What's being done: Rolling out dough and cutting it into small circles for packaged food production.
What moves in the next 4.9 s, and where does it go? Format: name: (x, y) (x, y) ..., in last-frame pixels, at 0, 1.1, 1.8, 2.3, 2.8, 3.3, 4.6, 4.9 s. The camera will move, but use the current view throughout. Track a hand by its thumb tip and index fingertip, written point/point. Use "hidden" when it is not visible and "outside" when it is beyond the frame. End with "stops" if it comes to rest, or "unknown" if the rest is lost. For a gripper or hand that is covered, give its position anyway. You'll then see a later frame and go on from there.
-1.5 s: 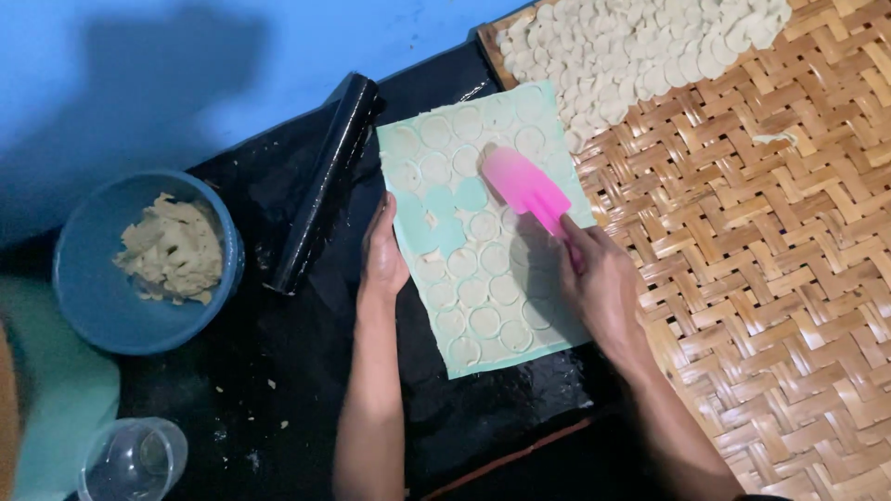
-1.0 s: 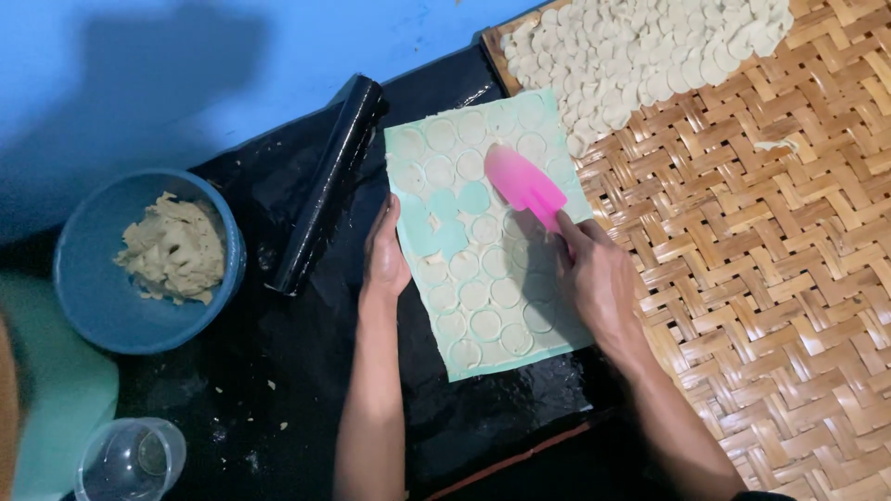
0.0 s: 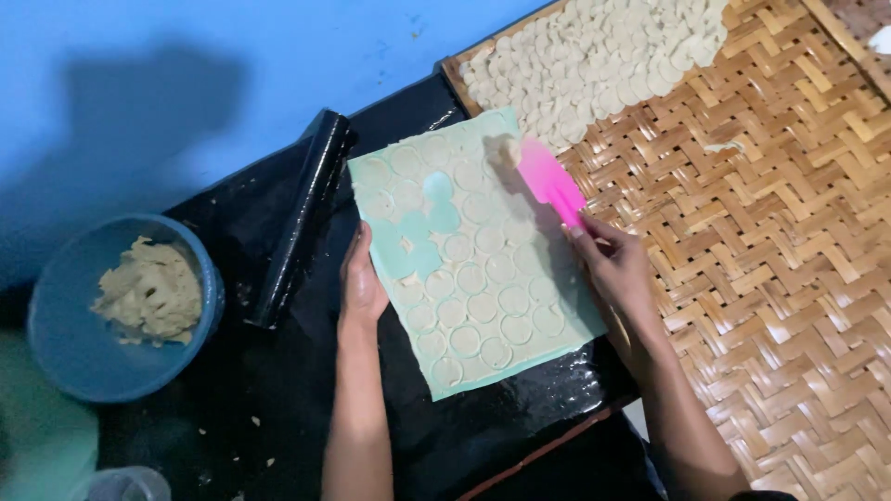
pink spatula: (554, 185) (617, 179) (570, 210) (605, 194) (612, 190) (612, 186) (609, 164) (710, 86)
green sheet with cut dough: (473, 255) (486, 251) (542, 251) (551, 250) (563, 256) (566, 257) (565, 255) (558, 258)
small dough circle: (512, 150) (569, 135) hidden hidden hidden hidden hidden hidden
small dough circle: (433, 153) (433, 153) (433, 153) (433, 153) (433, 153) (433, 153) (571, 130) (696, 46)
left hand: (362, 223)/(385, 204) (382, 219)/(404, 200) (449, 209)/(472, 196) (467, 201)/(484, 190) (474, 204)/(492, 193) (477, 206)/(493, 194) (471, 206)/(488, 195) (467, 205)/(481, 192)
right hand: (573, 237)/(574, 221) (630, 229)/(637, 212) (588, 260)/(593, 241) (621, 250)/(628, 227) (626, 245)/(633, 222) (626, 241)/(634, 219) (635, 220)/(629, 204) (716, 138)/(719, 125)

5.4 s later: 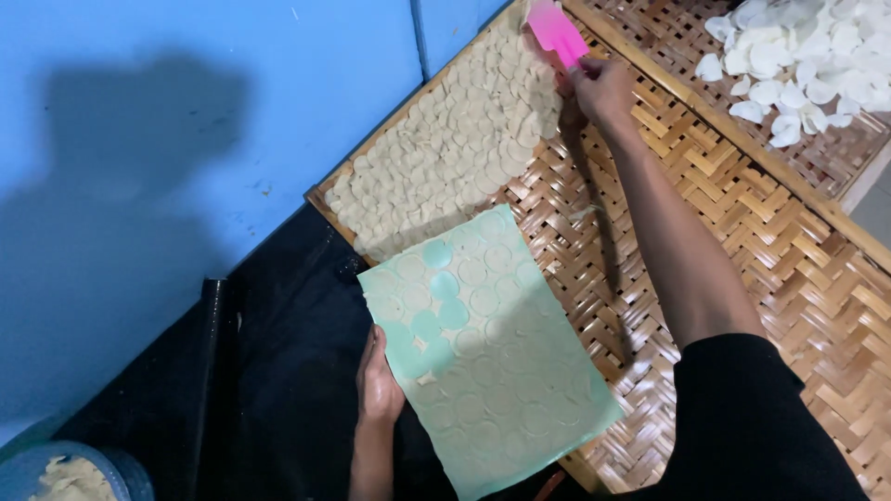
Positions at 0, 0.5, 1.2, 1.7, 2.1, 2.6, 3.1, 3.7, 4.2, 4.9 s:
pink spatula: (560, 36) (571, 43) (505, 254) (480, 293) (477, 294) (470, 293) (492, 248) (565, 43) (570, 57) (539, 239)
small dough circle: (409, 267) (409, 267) (409, 267) (409, 267) (409, 267) (423, 274) (446, 226) hidden hidden hidden
right hand: (572, 68)/(581, 62) (583, 76)/(586, 76) (542, 292)/(543, 272) (516, 338)/(513, 315) (508, 332)/(508, 311) (505, 327)/(507, 305) (529, 299)/(521, 279) (573, 78)/(583, 69) (588, 81)/(589, 77) (573, 281)/(571, 264)

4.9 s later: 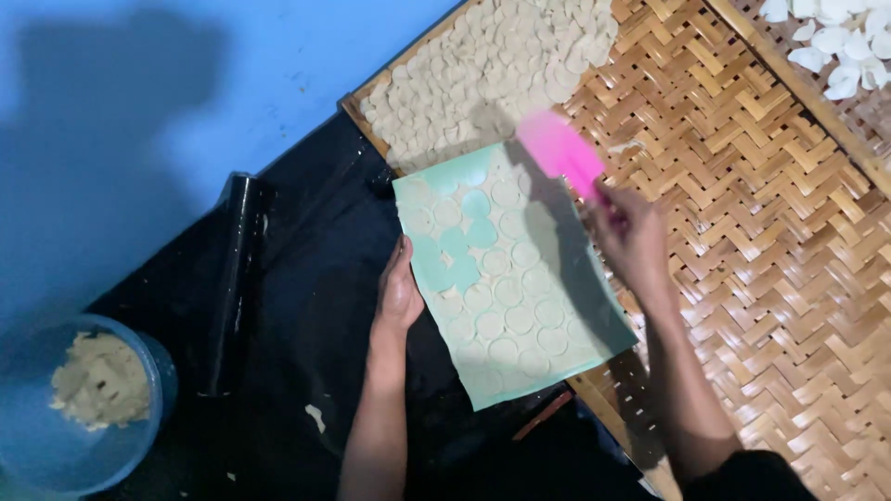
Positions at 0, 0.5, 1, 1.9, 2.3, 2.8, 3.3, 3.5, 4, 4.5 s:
pink spatula: (567, 156) (495, 226) (496, 231) (551, 136) outside outside outside (547, 112) (467, 204) (458, 212)
small dough circle: (447, 214) (447, 214) (447, 214) (515, 100) outside hidden hidden hidden hidden hidden
small dough circle: (419, 221) (419, 221) (419, 221) (419, 221) (419, 221) (419, 221) (419, 221) (419, 221) (419, 221) (413, 196)
right hand: (594, 201)/(594, 185) (525, 266)/(525, 246) (527, 269)/(526, 249) (574, 190)/(571, 177) (639, 21)/(648, 12) outside (639, 28)/(646, 13) (577, 163)/(577, 149) (498, 245)/(500, 224) (491, 249)/(494, 229)

